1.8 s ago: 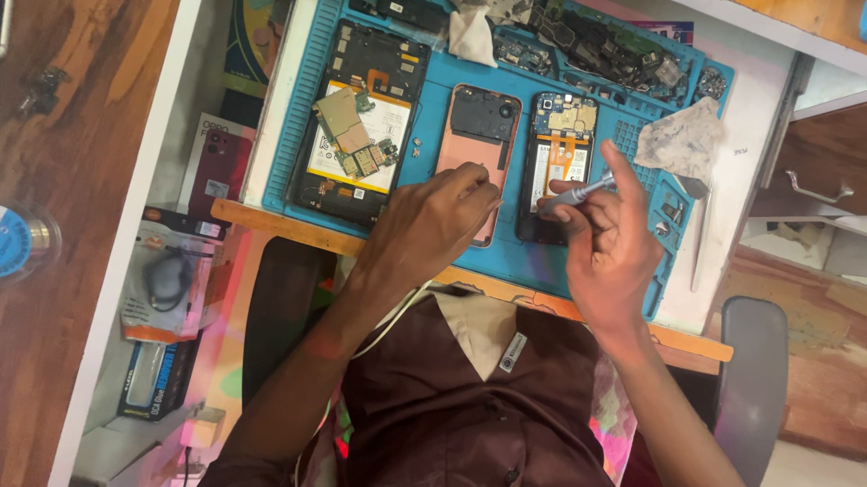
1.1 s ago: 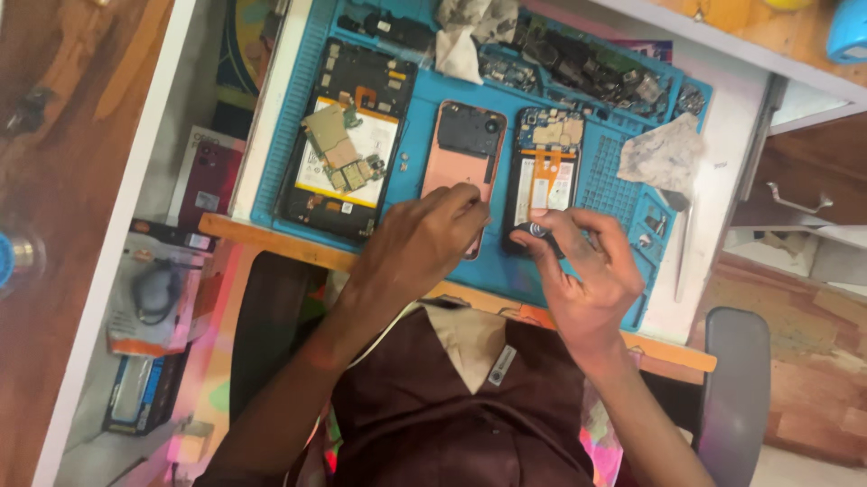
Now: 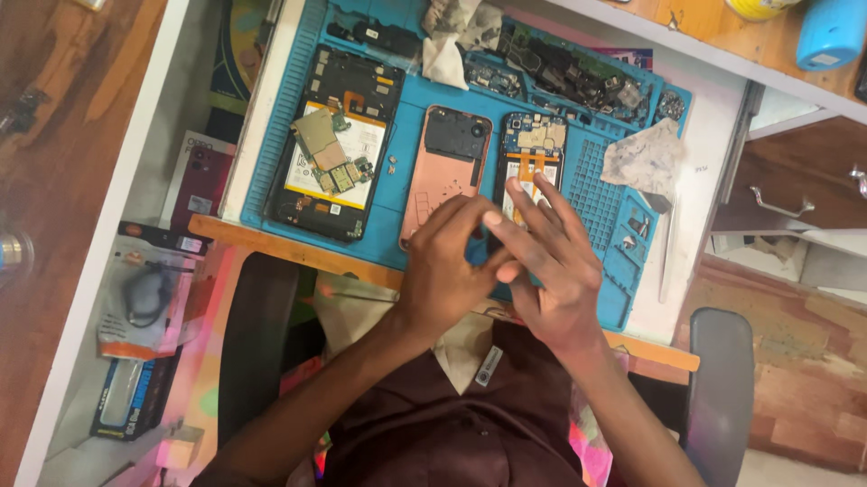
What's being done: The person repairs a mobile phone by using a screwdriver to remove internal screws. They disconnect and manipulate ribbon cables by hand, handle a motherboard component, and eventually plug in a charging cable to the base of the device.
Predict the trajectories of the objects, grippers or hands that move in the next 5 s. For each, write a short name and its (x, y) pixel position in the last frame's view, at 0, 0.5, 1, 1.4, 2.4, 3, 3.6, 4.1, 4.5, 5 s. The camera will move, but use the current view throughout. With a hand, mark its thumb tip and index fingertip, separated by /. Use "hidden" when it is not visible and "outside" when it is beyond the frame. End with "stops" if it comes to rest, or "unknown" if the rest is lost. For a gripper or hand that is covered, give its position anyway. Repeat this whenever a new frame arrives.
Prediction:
silver precision screwdriver: hidden hidden hidden hidden hidden (514, 233) (519, 234) (518, 230) (525, 231) (607, 206)
left hand: (515, 240)/(497, 214) (506, 247)/(504, 206) (511, 241)/(491, 222) (508, 255)/(511, 221) (508, 247)/(514, 209) (486, 214)/(479, 211) (491, 249)/(490, 233) (490, 245)/(491, 231) (489, 245)/(486, 233) (467, 215)/(467, 202)
right hand: (501, 253)/(491, 211) (501, 252)/(497, 206) (498, 248)/(493, 208) (490, 255)/(495, 205) (497, 252)/(504, 200) (551, 241)/(524, 202) (560, 239)/(531, 202) (534, 235)/(530, 200) (527, 234)/(543, 194) (608, 212)/(672, 176)

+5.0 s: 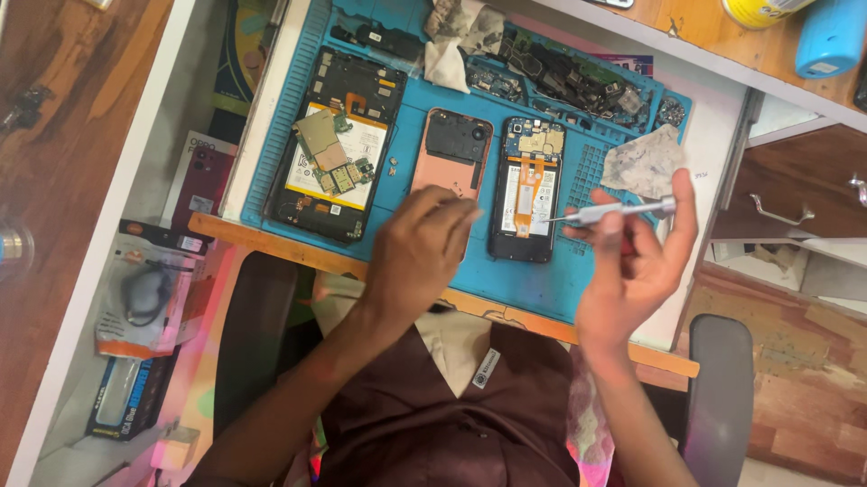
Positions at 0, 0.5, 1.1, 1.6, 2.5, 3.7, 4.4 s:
black plastic speaker cover: (520, 249) (520, 249) (549, 253) (544, 253) hidden (544, 252) (546, 253)
left hand: (470, 218)/(471, 205) (451, 203)/(447, 183) (547, 268)/(539, 247) (539, 270)/(530, 236) (512, 259)/(528, 242) (501, 263)/(516, 237) (508, 257)/(523, 232)
right hand: (611, 217)/(675, 183) (587, 219)/(625, 177) (585, 222)/(620, 181) stops

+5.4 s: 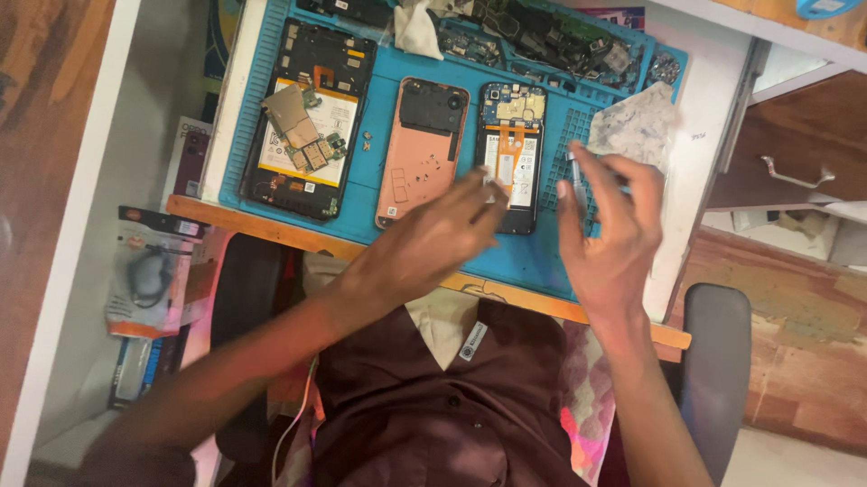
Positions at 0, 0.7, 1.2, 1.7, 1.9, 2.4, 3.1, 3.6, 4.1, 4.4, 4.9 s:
silver precision screwdriver: (577, 183) (529, 141) stops
opened Samsung phone with blue motherboard: (509, 157) (509, 167) (570, 167) (608, 193) (610, 197) (580, 214) (582, 216) (576, 233) (600, 198) (603, 201) (594, 203)
black plastic speaker cover: (516, 222) (495, 227) (491, 186) (496, 184) (496, 184) (483, 187) (494, 186) (494, 193) (500, 184) (503, 187) (427, 153)
orange ribbon cable with white label: (507, 166) (506, 175) (551, 167) (569, 194) (568, 197) (544, 211) (548, 210) (544, 225) (570, 194) stops
left hand: (493, 247)/(498, 197) (467, 223)/(470, 163) (485, 210)/(473, 167) (502, 190)/(488, 136) (504, 192)/(491, 137) (500, 202)/(491, 154) (508, 206)/(492, 149) (500, 223)/(494, 151) (518, 217)/(501, 133) (504, 209)/(498, 142) (445, 189)/(425, 128)
right hand: (564, 184)/(580, 142) (531, 107)/(553, 93) (605, 153)/(616, 123) (644, 208)/(671, 165) (643, 213)/(676, 170) (600, 233)/(638, 192) (602, 231)/(641, 189) (584, 246)/(627, 203) (636, 208)/(657, 173) (644, 210)/(656, 181) (640, 211)/(644, 188)

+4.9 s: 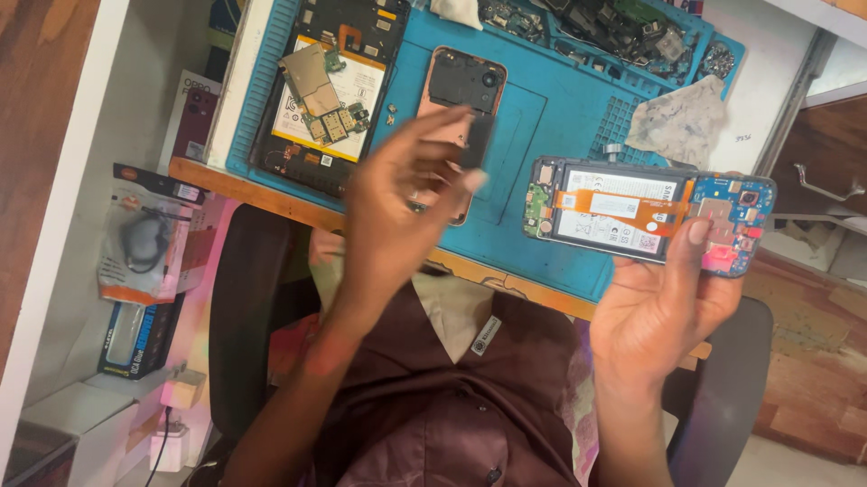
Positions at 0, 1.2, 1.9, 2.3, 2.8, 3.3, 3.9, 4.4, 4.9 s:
opened Samsung phone with blue motherboard: (648, 214) (578, 190) (546, 233) (528, 243) (523, 253) (533, 247) (545, 240) (542, 249) (545, 241)
black plastic speaker cover: (473, 146) (461, 107) stops
orange ribbon cable with white label: (615, 206) (567, 194) (508, 277) (502, 269) (507, 267) (518, 263) (528, 257) stops
left hand: (479, 184)/(463, 112) (509, 184)/(533, 145) (561, 216)/(564, 192) (552, 219)/(566, 199) (542, 224)/(586, 209) (510, 214)/(535, 194) (525, 205)/(540, 190) (521, 212)/(558, 189) (524, 216)/(549, 184)
right hand: (702, 229)/(707, 202) (662, 203)/(627, 130) (588, 231)/(592, 139) (569, 242)/(580, 149) (567, 243)/(570, 164) (578, 236)/(582, 153) (592, 231)/(600, 142) stops

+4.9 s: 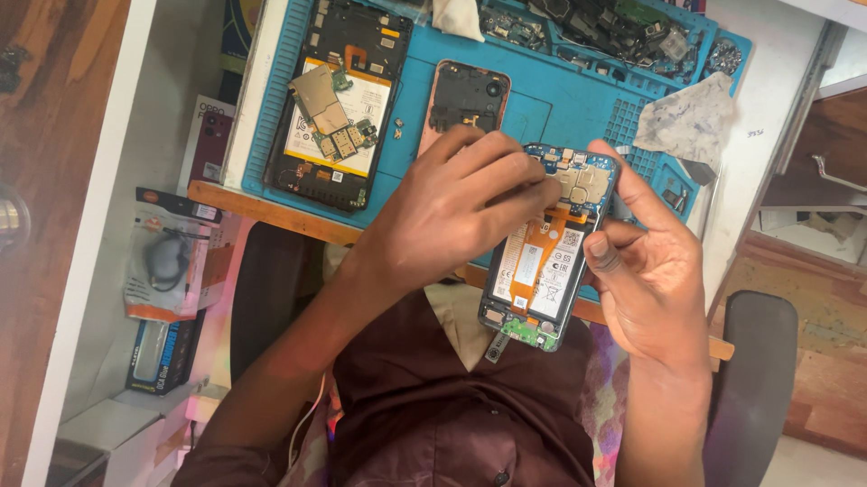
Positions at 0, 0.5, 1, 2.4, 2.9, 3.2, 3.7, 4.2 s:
opened Samsung phone with blue motherboard: (547, 246) (550, 244) (545, 246) (560, 208) (579, 188) (595, 200) (598, 217) (595, 217)
orange ribbon cable with white label: (530, 262) (531, 263) (527, 263) (543, 217) (557, 197) (573, 210) (587, 224) (580, 224)
left hand: (525, 223)/(548, 191) (531, 218)/(539, 191) (523, 217)/(539, 189) (561, 163)/(578, 128) (518, 291)/(543, 255) (538, 285)/(556, 265) (566, 292)/(577, 273) (563, 294)/(577, 275)
right hand: (588, 239)/(601, 152) (589, 237)/(602, 149) (585, 237)/(598, 152) (599, 178)/(603, 117) (624, 157)/(619, 107) (632, 179)/(635, 128) (633, 190)/(633, 155) (630, 189)/(626, 153)

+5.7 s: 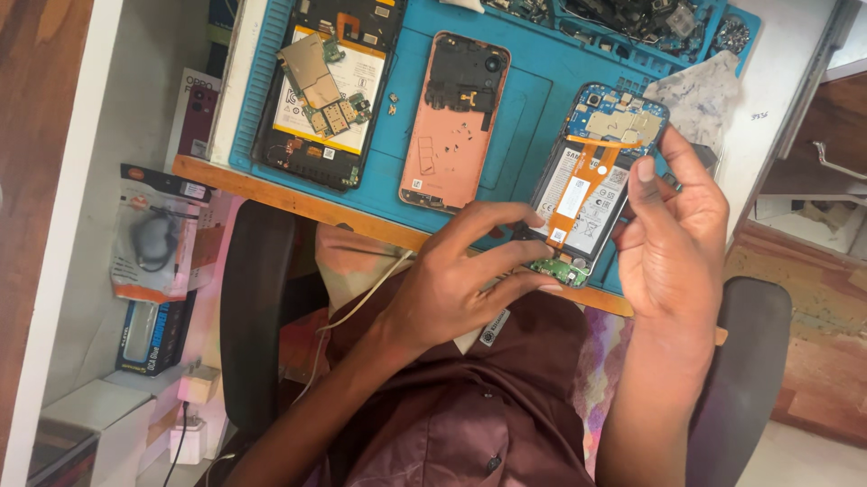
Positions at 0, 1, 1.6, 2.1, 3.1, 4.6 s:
opened Samsung phone with blue motherboard: (593, 185) (581, 189) (583, 196) (577, 205) (595, 186) (571, 221)
orange ribbon cable with white label: (574, 196) (563, 207) (560, 221) (557, 226) (550, 325) (547, 276)
left hand: (546, 289)/(542, 253) (565, 301)/(575, 179) (556, 245)/(558, 140) (555, 187)/(543, 147) (559, 357)/(553, 272) (549, 256)/(550, 198)
right hand: (642, 163)/(642, 116) (632, 172)/(646, 106) (636, 181)/(659, 103) (632, 184)/(648, 112) (644, 176)/(663, 111) (608, 197)/(628, 132)

